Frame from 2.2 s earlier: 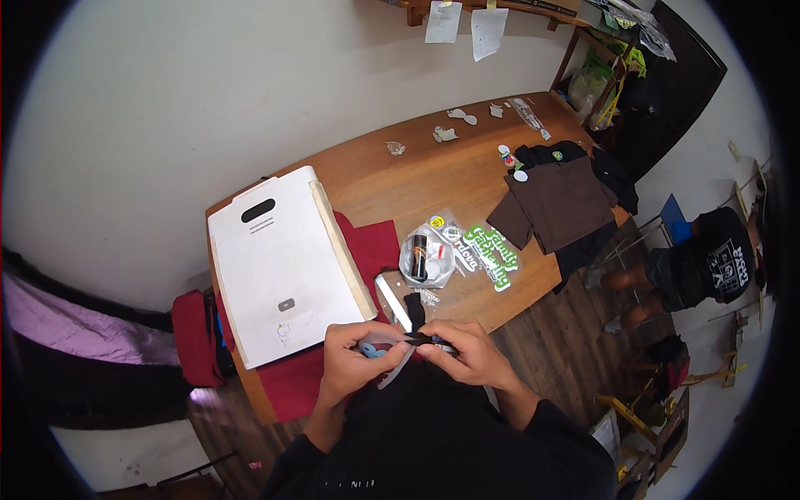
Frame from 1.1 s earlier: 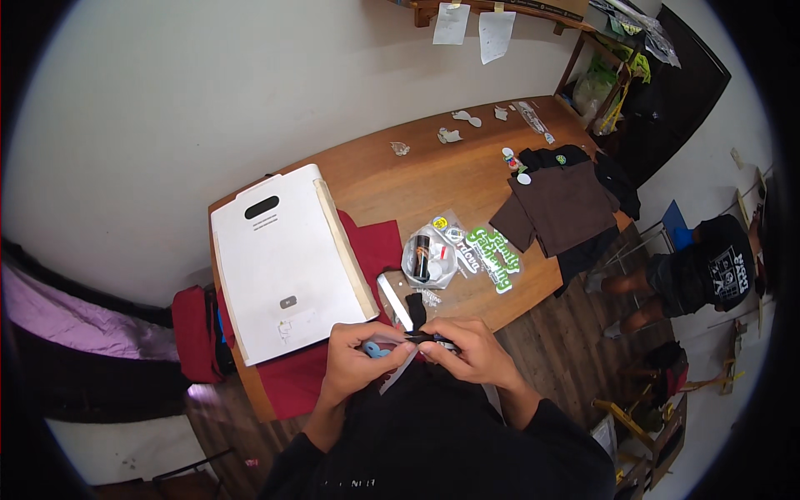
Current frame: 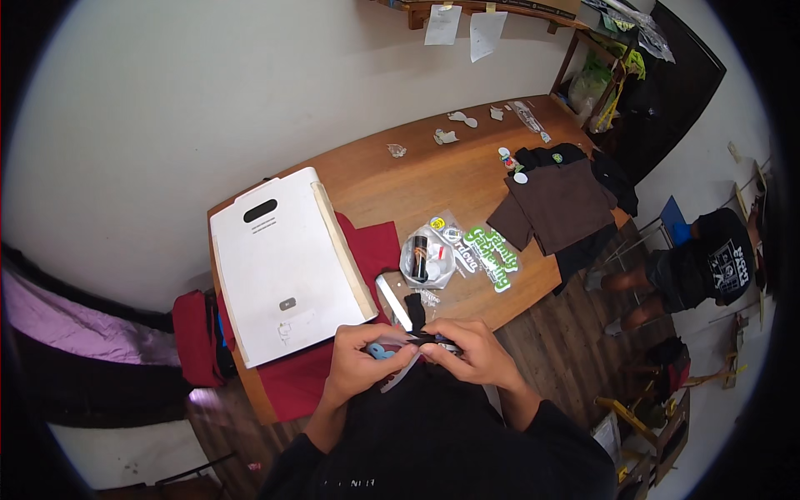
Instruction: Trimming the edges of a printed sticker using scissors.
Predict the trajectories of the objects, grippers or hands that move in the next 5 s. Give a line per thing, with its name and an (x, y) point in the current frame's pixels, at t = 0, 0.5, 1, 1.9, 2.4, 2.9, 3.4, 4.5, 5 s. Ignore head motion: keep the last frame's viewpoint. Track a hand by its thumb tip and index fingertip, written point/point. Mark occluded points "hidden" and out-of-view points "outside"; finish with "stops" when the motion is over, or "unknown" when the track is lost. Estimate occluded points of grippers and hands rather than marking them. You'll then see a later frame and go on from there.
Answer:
colorful TEACHER sticker on translucent film: (390, 356) (392, 357) (393, 360) (398, 364) (401, 368) (399, 340) (416, 324) (436, 328) (424, 320)
small black thread-snip scissors: (434, 340) (433, 341) (431, 343) (428, 344) (424, 337) (441, 287) (453, 292) (463, 288) (460, 286)
left hand: (405, 345)/(402, 337) (406, 350)/(403, 341) (412, 353)/(406, 345) (416, 361)/(411, 354) (424, 362)/(421, 351) (402, 320)/(405, 316) (410, 308)/(416, 305) (429, 310)/(429, 306) (431, 314)/(425, 306)
right hand: (422, 346)/(422, 334) (422, 348)/(423, 335) (421, 349)/(422, 338) (420, 351)/(420, 339) (417, 340)/(416, 328) (436, 282)/(440, 274) (431, 300)/(424, 282) (444, 303)/(440, 291) (439, 299)/(438, 289)

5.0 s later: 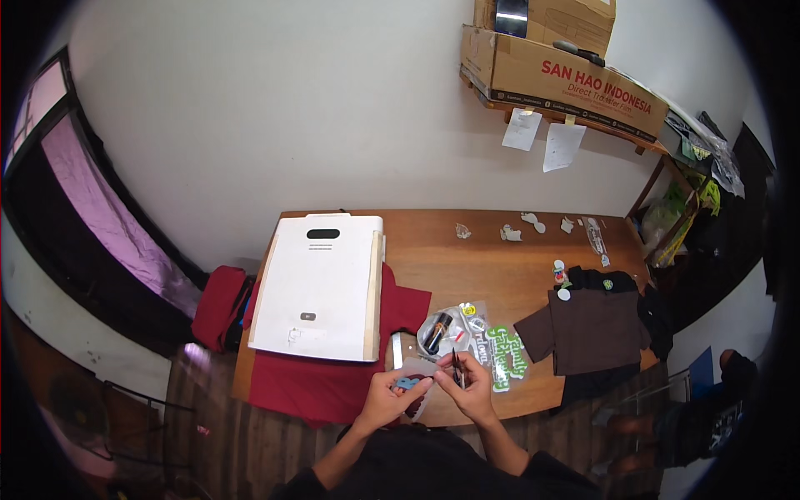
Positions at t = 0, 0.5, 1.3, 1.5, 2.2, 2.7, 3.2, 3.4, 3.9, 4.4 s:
colorful TEACHER sticker on translucent film: (412, 386) (391, 371) (387, 373) (385, 372) (380, 369) (378, 371) (379, 376) (381, 377) (381, 379) (387, 372)
small black thread-snip scissors: (458, 371) (429, 357) (409, 373) (408, 374) (402, 372) (400, 376) (404, 377) (406, 377) (408, 375) (449, 369)
left hand: (422, 384)/(421, 375) (396, 366)/(399, 359) (395, 367)/(396, 360) (393, 367)/(395, 360) (392, 365)/(393, 357) (389, 366)/(390, 358) (392, 371)/(393, 363) (393, 373)/(395, 364) (395, 377)/(396, 369) (396, 368)/(397, 364)
right hand: (433, 374)/(437, 365) (431, 360)/(421, 344) (404, 371)/(409, 357) (403, 371)/(409, 357) (400, 368)/(405, 357) (399, 372)/(402, 360) (401, 376)/(406, 364) (402, 375)/(407, 364) (405, 371)/(409, 359) (433, 371)/(436, 365)

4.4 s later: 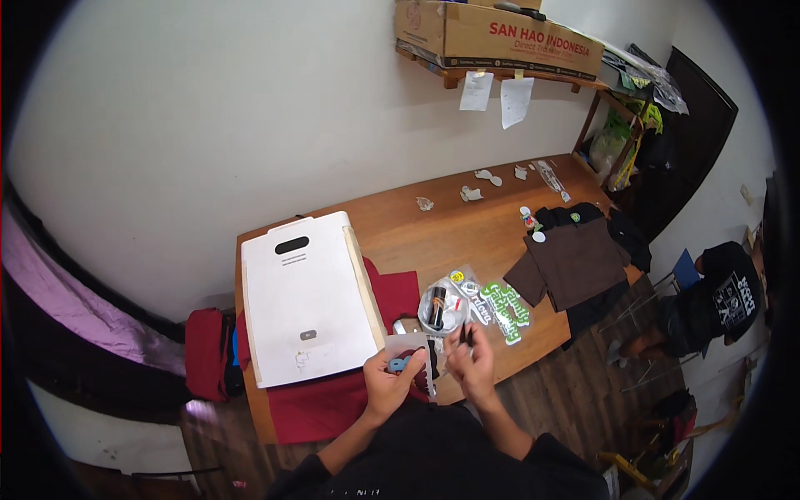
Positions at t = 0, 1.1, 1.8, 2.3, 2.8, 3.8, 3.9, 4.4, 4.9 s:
colorful TEACHER sticker on translucent film: (406, 360) (375, 357) (374, 351) (389, 357) (399, 337) (412, 341) (410, 344) (419, 340) (413, 359)
small black thread-snip scissors: (466, 336) (454, 368) (449, 363) (456, 351) (494, 310) (482, 307) (485, 303) (472, 305) (466, 305)
left hand: (414, 354)/(413, 350) (408, 369)/(405, 340) (401, 358)/(400, 345) (417, 356)/(416, 351) (427, 329)/(429, 333) (436, 330)/(435, 324) (435, 333)/(435, 329) (442, 321)/(441, 312) (454, 333)/(445, 324)
right hand: (452, 344)/(452, 337) (429, 366)/(433, 359) (424, 361)/(425, 355) (432, 355)/(433, 349) (495, 302)/(474, 306) (483, 289)/(462, 299) (487, 281)/(464, 294) (482, 289)/(462, 292) (474, 302)/(454, 300)

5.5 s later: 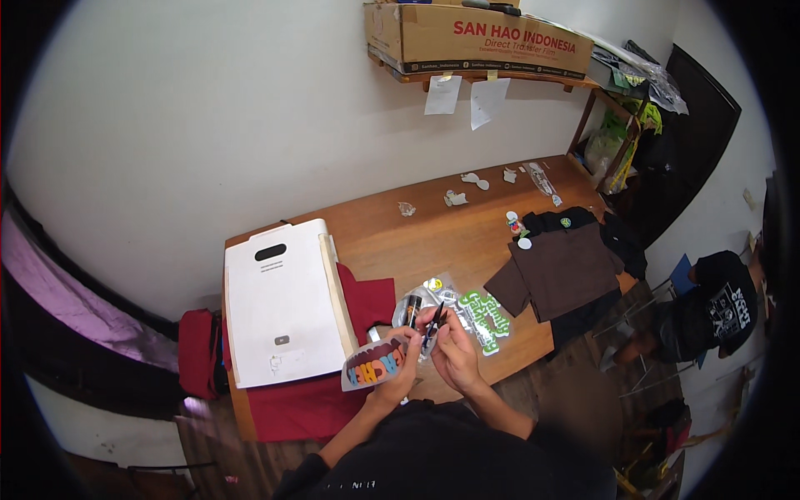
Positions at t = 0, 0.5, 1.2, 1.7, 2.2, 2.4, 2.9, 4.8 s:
colorful TEACHER sticker on translucent film: (376, 364) (370, 349) (378, 344) (376, 354) (369, 357) (372, 357) stops
small black thread-snip scissors: (432, 327) (448, 318) (447, 346) (452, 342) (426, 355) (427, 352) (428, 352) (454, 341)
left hand: (413, 338)/(409, 332) (376, 331)/(388, 310) (401, 349)/(401, 343) (406, 349)/(403, 339) (397, 347)/(391, 345) (403, 349)/(397, 347) (403, 352)/(396, 348) (411, 353)/(408, 351)
right hand: (442, 324)/(424, 318) (438, 330)/(431, 316) (420, 343)/(419, 338) (425, 342)/(422, 330) (424, 349)/(413, 341) (425, 348)/(413, 344) (424, 349)/(413, 346) (457, 328)/(440, 333)

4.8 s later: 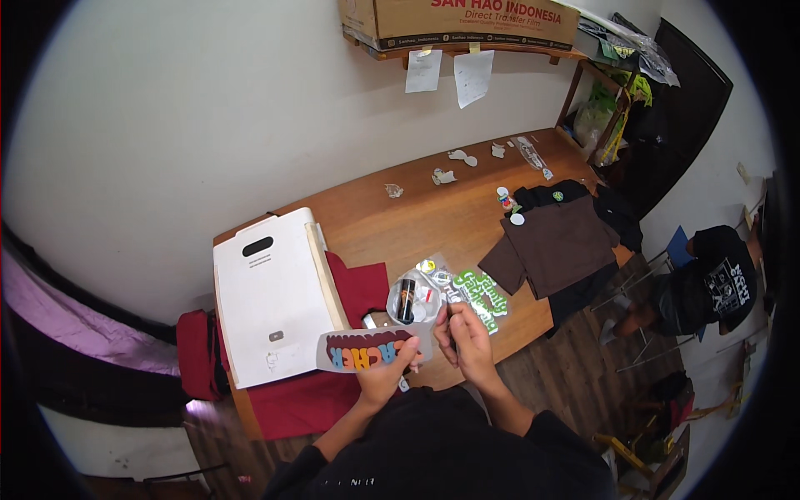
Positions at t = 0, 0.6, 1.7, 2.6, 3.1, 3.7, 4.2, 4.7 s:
small black thread-snip scissors: (451, 325) (422, 349) (427, 347) (427, 348) (432, 344) (451, 328) (431, 348) (431, 345)
right hand: (453, 311)/(436, 317) (422, 349)/(411, 346) (425, 345)/(414, 348) (426, 341)/(412, 344) (429, 335)/(417, 336) (451, 320)/(435, 329) (429, 343)/(415, 344) (430, 339)/(417, 339)

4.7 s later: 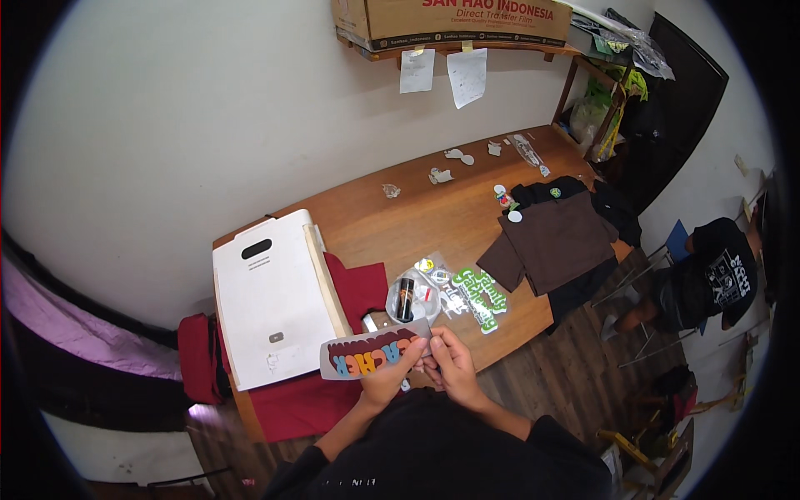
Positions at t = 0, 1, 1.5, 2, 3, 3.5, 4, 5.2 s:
small black thread-snip scissors: (431, 344) (437, 334) (457, 318) (449, 339) (437, 330) stops
left hand: (415, 342)/(411, 339) (423, 347)/(421, 343) (429, 353)/(426, 349) (406, 338)/(404, 335) (418, 344)/(415, 344) stops
right hand: (429, 338)/(416, 338) (435, 329)/(420, 331) (463, 302)/(446, 308) (448, 323)/(433, 319) (435, 332)/(424, 326) (438, 330)/(425, 327) stops

